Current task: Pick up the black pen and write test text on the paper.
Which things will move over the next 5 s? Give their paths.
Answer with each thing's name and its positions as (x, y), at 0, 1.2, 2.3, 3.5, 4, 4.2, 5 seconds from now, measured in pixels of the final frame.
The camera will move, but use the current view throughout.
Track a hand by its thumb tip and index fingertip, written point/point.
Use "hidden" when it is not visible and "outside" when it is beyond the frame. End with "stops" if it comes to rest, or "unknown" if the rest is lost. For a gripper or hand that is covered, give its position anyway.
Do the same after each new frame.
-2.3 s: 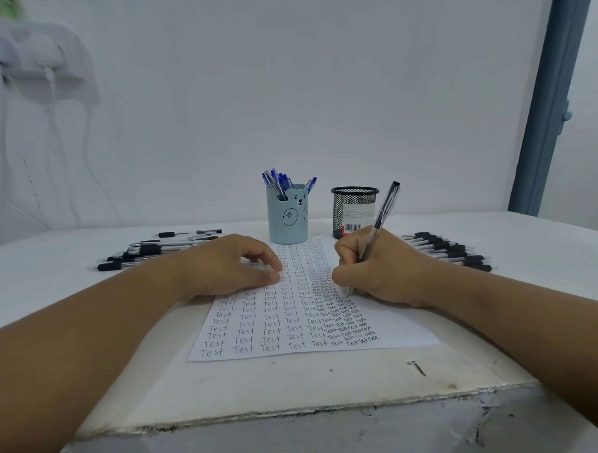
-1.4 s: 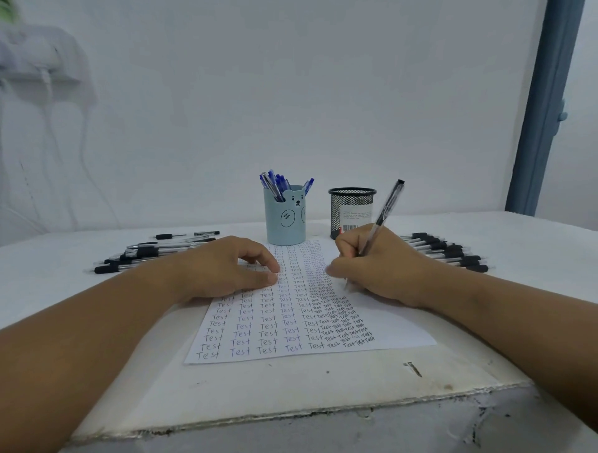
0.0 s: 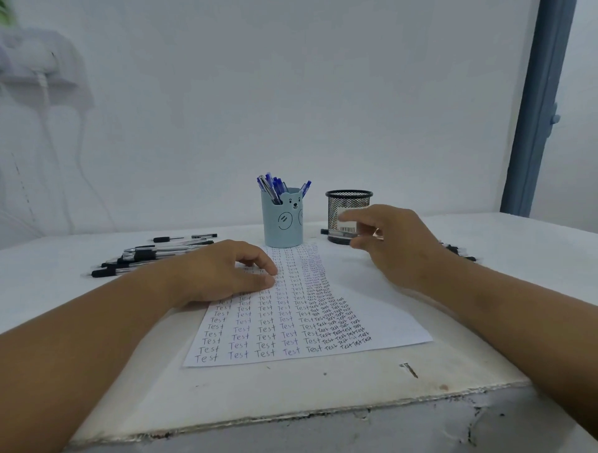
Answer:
black-grip clear pen: (116, 272) (116, 272) hidden (132, 280) (217, 228) (227, 231) (376, 221)
left hand: (279, 279)/(279, 275) (272, 270)/(274, 268) (183, 251)/(194, 256) (188, 290)/(189, 283) (184, 194)/(181, 188) (188, 206)/(186, 195) (280, 250)/(279, 265)
right hand: (355, 238)/(340, 224) (319, 263)/(308, 263) (305, 286)/(298, 285) (305, 284)/(299, 283) (304, 285)/(298, 283) (304, 285)/(296, 274) (339, 248)/(339, 254)

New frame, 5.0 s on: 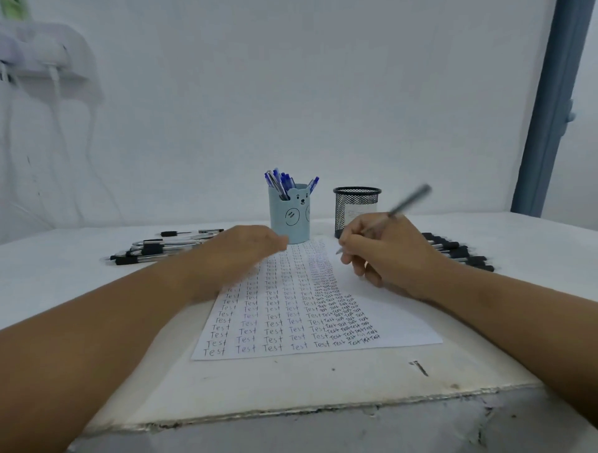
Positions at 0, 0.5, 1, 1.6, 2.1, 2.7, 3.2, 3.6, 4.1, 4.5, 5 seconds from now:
black-grip clear pen: (385, 218) (376, 232) (371, 231) (374, 230) (372, 229) (372, 230) (372, 230) (385, 223) (330, 222) (343, 237) (397, 238)
left hand: (287, 245)/(286, 260) (281, 266)/(278, 261) stops
right hand: (347, 245)/(347, 251) (327, 271)/(358, 277) (332, 275)/(360, 279) (331, 272)/(360, 278) (336, 273)/(360, 276) (337, 271)/(361, 274) (336, 272)/(360, 274) (329, 232)/(355, 266) (331, 223)/(334, 229) (332, 241)/(333, 236) (417, 243)/(388, 242)

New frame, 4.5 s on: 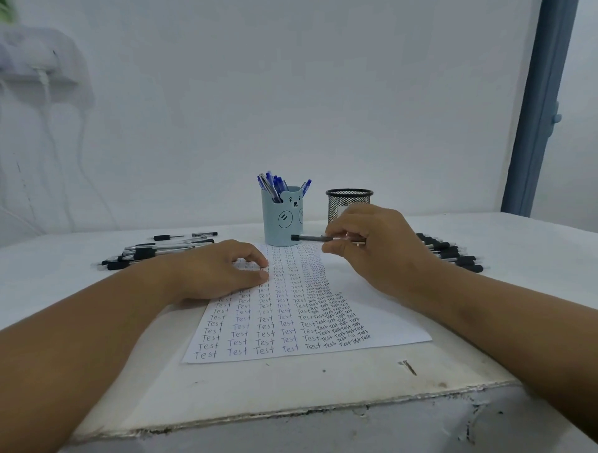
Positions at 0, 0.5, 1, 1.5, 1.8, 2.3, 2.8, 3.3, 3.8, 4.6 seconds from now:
black-grip clear pen: (335, 239) (389, 240) (406, 242) (423, 244) stops
black-grip clear pen: hidden hidden hidden hidden (193, 248) (200, 249) (151, 199) (206, 204) (289, 228) (362, 230)
left hand: (272, 271)/(272, 265) (272, 273)/(273, 266) (270, 272)/(271, 265) (266, 266)/(267, 263) (190, 246)/(198, 240) (183, 255)/(189, 255) (97, 166)/(142, 200) (164, 172)/(191, 201) (247, 194)/(292, 212) (278, 275)/(277, 272)
right hand: (324, 244)/(325, 238) (408, 244)/(380, 243) (407, 255)/(402, 252) (318, 260)/(311, 265) (302, 281)/(297, 282) (301, 285)/(298, 286) (301, 284)/(298, 286) (302, 278)/(295, 268) (315, 247)/(326, 257) (317, 270)/(348, 275)

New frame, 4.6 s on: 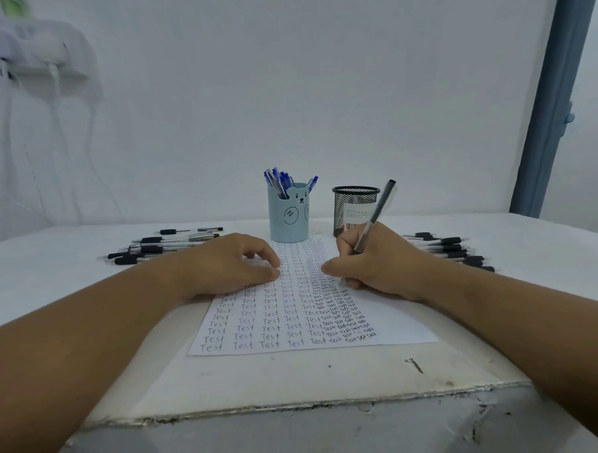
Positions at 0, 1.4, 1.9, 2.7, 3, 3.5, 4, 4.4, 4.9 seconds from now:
black-grip clear pen: (369, 227) (366, 227) (367, 228) (367, 228) (371, 224) (362, 209) (340, 208) (372, 210) (396, 242)
right hand: (323, 266)/(354, 271) (331, 270)/(355, 270) (332, 271)/(355, 270) (334, 272)/(358, 271) (328, 260)/(360, 265) (324, 228)/(338, 189) (325, 232)/(329, 208) (395, 217)/(376, 210) (427, 244)/(416, 251)

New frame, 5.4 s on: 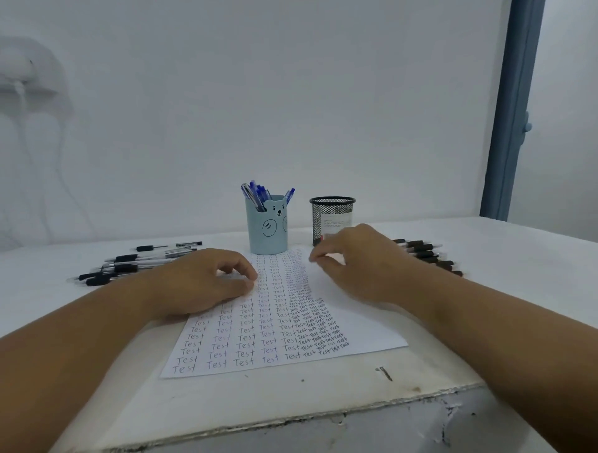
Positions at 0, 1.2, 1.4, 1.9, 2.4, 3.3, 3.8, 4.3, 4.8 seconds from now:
black-grip clear pen: hidden (141, 227) (148, 230) (259, 243) (339, 229) (338, 241) stops
left hand: (257, 282)/(260, 280) (102, 191)/(124, 203) (117, 201)/(122, 205) (235, 215)/(243, 221) (267, 278)/(263, 281) (263, 286)/(262, 282) stops
right hand: (319, 253)/(307, 253) (286, 292)/(288, 297) (286, 291)/(288, 297) (279, 268)/(281, 253) (306, 263)/(314, 268) (308, 281)/(328, 281) (306, 278)/(329, 280) stops

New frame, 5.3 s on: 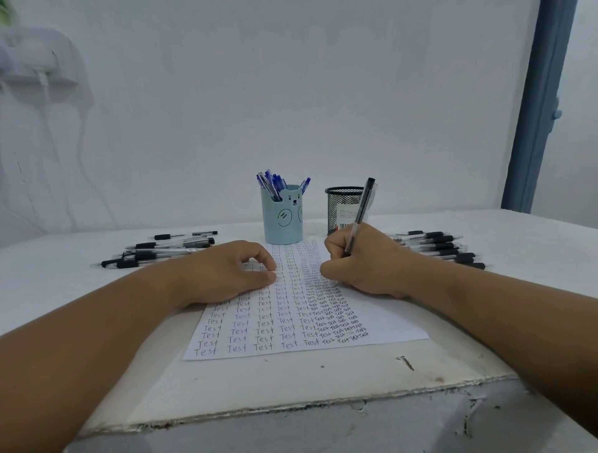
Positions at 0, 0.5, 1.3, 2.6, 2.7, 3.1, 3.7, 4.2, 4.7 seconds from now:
black-grip clear pen: (356, 227) (352, 204) (332, 225) hidden hidden hidden hidden hidden hidden
white-barrel black pen: hidden hidden hidden hidden hidden (194, 254) (212, 211) (272, 219) (359, 223)
left hand: (278, 271)/(278, 267) (278, 273)/(278, 269) (279, 272)/(278, 268) (273, 271)/(273, 269) (260, 259)/(262, 258) (196, 259)/(207, 257) (198, 185)/(203, 178) (248, 202)/(247, 203) (265, 273)/(261, 268)
right hand: (326, 271)/(351, 267) (326, 214)/(343, 223) (327, 228)/(336, 243) (370, 243)/(344, 233) (331, 248)/(311, 244) (275, 266)/(275, 271) (279, 258)/(276, 246) (293, 243)/(294, 248) (307, 251)/(337, 257)

